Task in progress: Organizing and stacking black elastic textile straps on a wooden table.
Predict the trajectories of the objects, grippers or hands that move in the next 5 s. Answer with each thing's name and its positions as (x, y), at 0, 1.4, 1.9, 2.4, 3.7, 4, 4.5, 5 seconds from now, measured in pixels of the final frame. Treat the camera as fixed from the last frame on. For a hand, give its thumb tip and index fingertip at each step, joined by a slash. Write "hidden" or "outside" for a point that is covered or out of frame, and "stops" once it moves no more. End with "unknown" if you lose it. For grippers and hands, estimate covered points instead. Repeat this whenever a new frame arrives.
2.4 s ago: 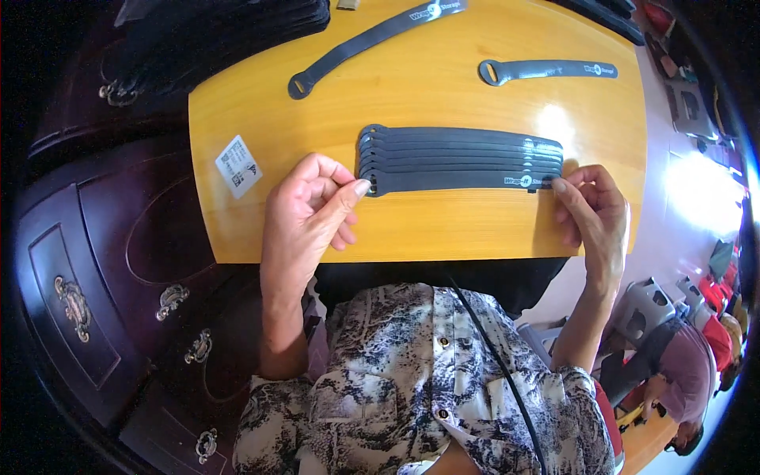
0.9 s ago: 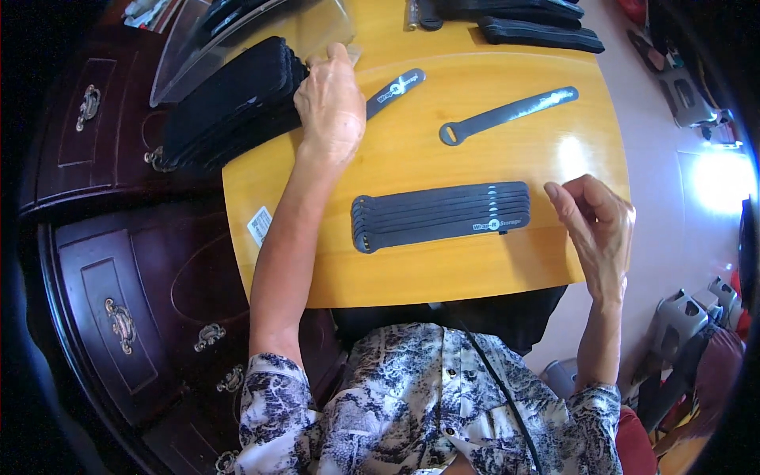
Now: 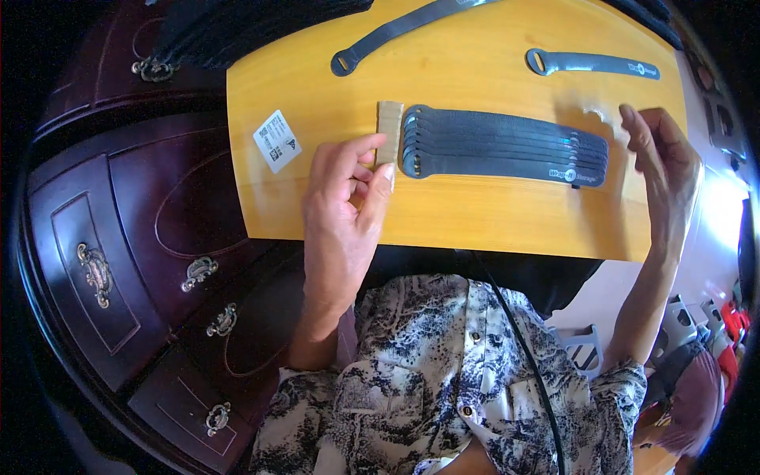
black strap with white logo: (594, 62) (539, 235) (517, 248) (508, 204) (518, 186) (515, 184) (513, 186) (521, 183)
left hand: (388, 171)/(381, 141) (468, 232)/(467, 212) (440, 234)/(433, 222) (409, 192)/(404, 187) (417, 179)/(406, 180) (414, 179)/(402, 183) (418, 180)/(406, 187) (411, 177)/(399, 187)
right hand: (623, 112)/(627, 121) (555, 258)/(554, 238) (546, 275)/(565, 258) (576, 234)/(575, 225) (617, 207)/(617, 210) (614, 206)/(614, 210) (615, 207)/(615, 214) (606, 199)/(607, 209)

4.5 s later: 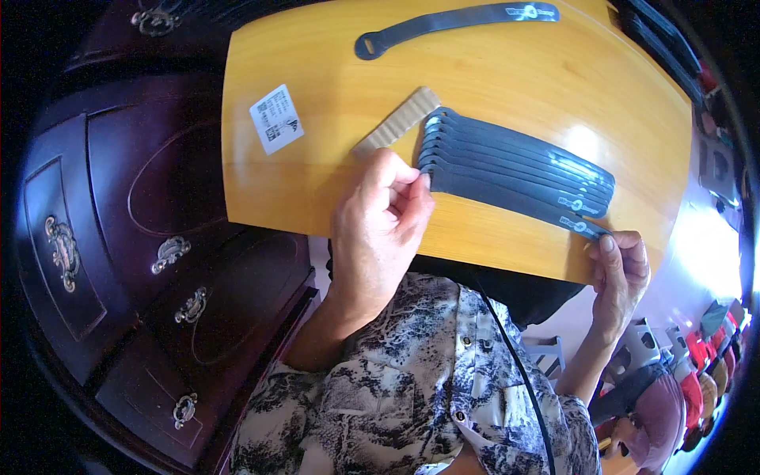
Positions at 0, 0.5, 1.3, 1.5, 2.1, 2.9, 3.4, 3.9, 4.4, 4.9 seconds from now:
black strap with white logo: (520, 204) (537, 203) (542, 201) (550, 205) (539, 203) (530, 192) (530, 192) (530, 192) hidden hidden
black strap with white logo: (456, 18) (456, 18) (456, 18) (456, 18) (456, 18) (456, 18) (456, 18) (433, 4) (584, 117) (589, 126)
left hand: (426, 183)/(414, 189) (418, 179)/(406, 188) (411, 178)/(398, 189) (418, 181)/(403, 190) (419, 177)/(406, 177) (476, 185)/(473, 179) (467, 174)/(464, 161) (386, 53)/(371, 43) (518, 163)/(511, 144) (550, 196)/(559, 184)
right hand: (608, 237)/(607, 243) (602, 228)/(601, 238) (596, 223)/(598, 235) (600, 226)/(601, 239) (597, 214)/(606, 223) (532, 194)/(553, 205) (578, 191)/(590, 210) (569, 200)/(580, 215) (554, 177)/(558, 163) (575, 205)/(576, 198)

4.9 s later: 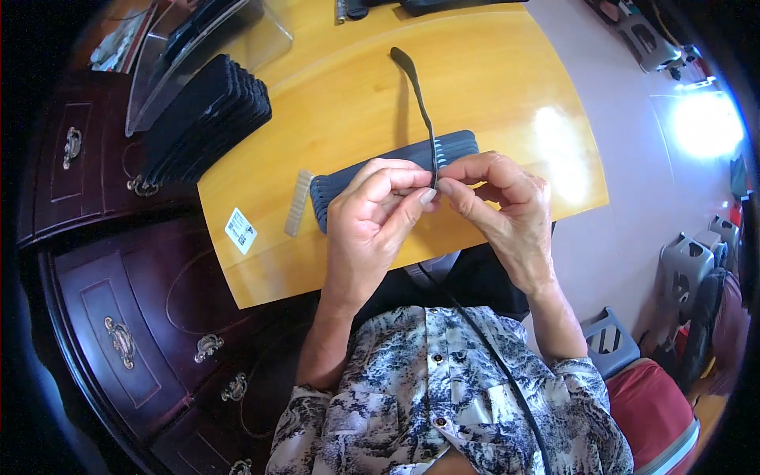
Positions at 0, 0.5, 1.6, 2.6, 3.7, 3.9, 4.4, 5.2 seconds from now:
black strap with white logo: (425, 115) (430, 119) (424, 121) (427, 112) (433, 107) (419, 105) (393, 101) (383, 109)
left hand: (425, 193)/(427, 179) (429, 190)/(436, 181) (442, 192)/(437, 178) (434, 183)/(436, 169) (416, 173)/(411, 166) (416, 170)/(411, 163) (389, 152)/(397, 154) (393, 135)/(413, 159)
right hand: (449, 186)/(450, 179) (455, 186)/(456, 180) (461, 185)/(456, 179) (458, 184)/(458, 178) (423, 176)/(440, 174) (422, 179)/(434, 174) (392, 160)/(421, 157) (403, 135)/(407, 160)

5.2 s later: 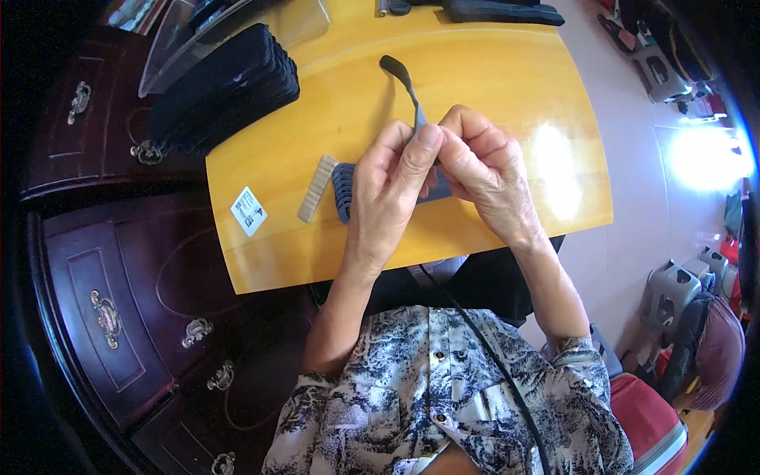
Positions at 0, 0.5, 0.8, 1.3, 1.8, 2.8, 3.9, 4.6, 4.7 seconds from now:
black strap with white logo: hidden (438, 103) (487, 114) (691, 145) (632, 214) (442, 243) (431, 217) stops
black strap with white logo: (416, 104) (430, 95) (412, 124) (535, 136) (372, 82) (361, 88) stops
left hand: (426, 129)/(437, 156) (415, 127)/(437, 147) (475, 140)/(485, 140) (464, 135)/(437, 145) (334, 107)/(307, 133) (361, 248)/(376, 244) (354, 234)/(345, 229) (355, 235)/(344, 238) (356, 236)/(345, 239)
right hand: (437, 131)/(434, 156) (455, 169)/(457, 87) (505, 100)/(454, 98) (705, 135)/(692, 115) (650, 159)/(633, 139) (496, 247)/(506, 241) (537, 208)/(549, 212) stops

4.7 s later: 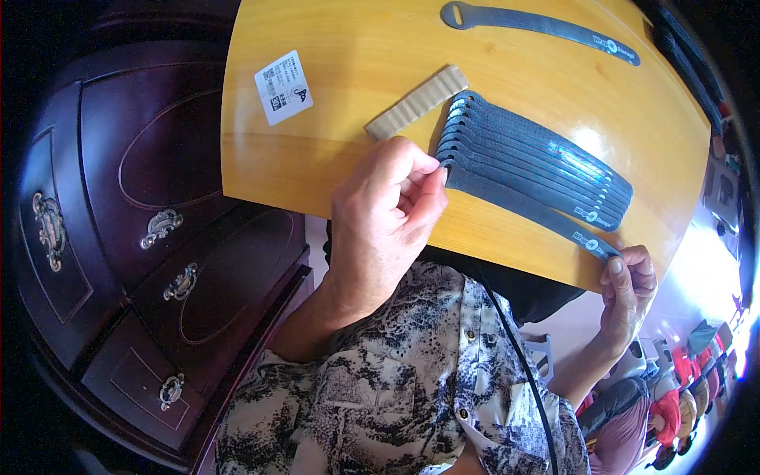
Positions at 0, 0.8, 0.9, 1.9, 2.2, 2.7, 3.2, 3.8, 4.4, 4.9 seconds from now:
black strap with white logo: (534, 209) (532, 204) (528, 202) (533, 211) (533, 210) (539, 203) (535, 194) stops
black strap with white logo: (544, 24) (544, 24) (544, 24) (544, 24) (544, 24) (544, 24) (544, 24) (544, 24) (543, 28) (567, 165)
left hand: (435, 179)/(425, 181) (435, 169)/(425, 160) (426, 167)/(416, 159) unknown
right hand: (616, 256)/(617, 264) (614, 247)/(613, 255) (612, 243)/(610, 250) (610, 243)/(611, 254) (607, 239)/(611, 253) (613, 228)/(622, 238) (560, 222)/(568, 226) (598, 203)/(598, 214) (609, 58)/(611, 41) (647, 205)/(650, 206)

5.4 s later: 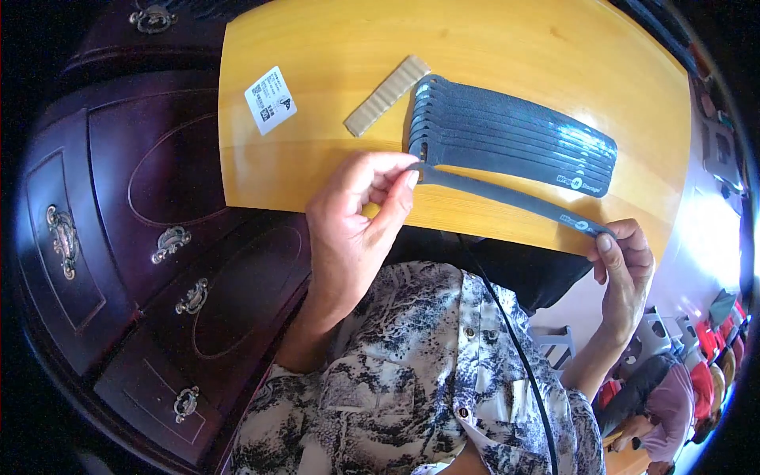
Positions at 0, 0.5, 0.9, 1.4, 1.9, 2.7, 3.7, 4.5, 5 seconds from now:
black strap with white logo: (513, 197) (515, 188) (516, 184) (517, 184) (514, 183) (518, 181) (527, 183) (519, 172) (519, 172)
left hand: (410, 181)/(407, 162) (413, 167)/(405, 154) (416, 162)/(409, 153) (417, 164)/(410, 155) (420, 166)/(406, 154) (413, 163)/(400, 147) (409, 167)/(398, 151) (410, 161)/(395, 142) (468, 152)/(462, 160)
right hand: (604, 234)/(602, 235) (612, 223)/(606, 228) (614, 219)/(609, 228) (618, 215)/(611, 225) (615, 213)/(610, 224) (607, 211)/(605, 218) (605, 205)/(604, 218) (613, 205)/(615, 217) (573, 141)/(555, 185)

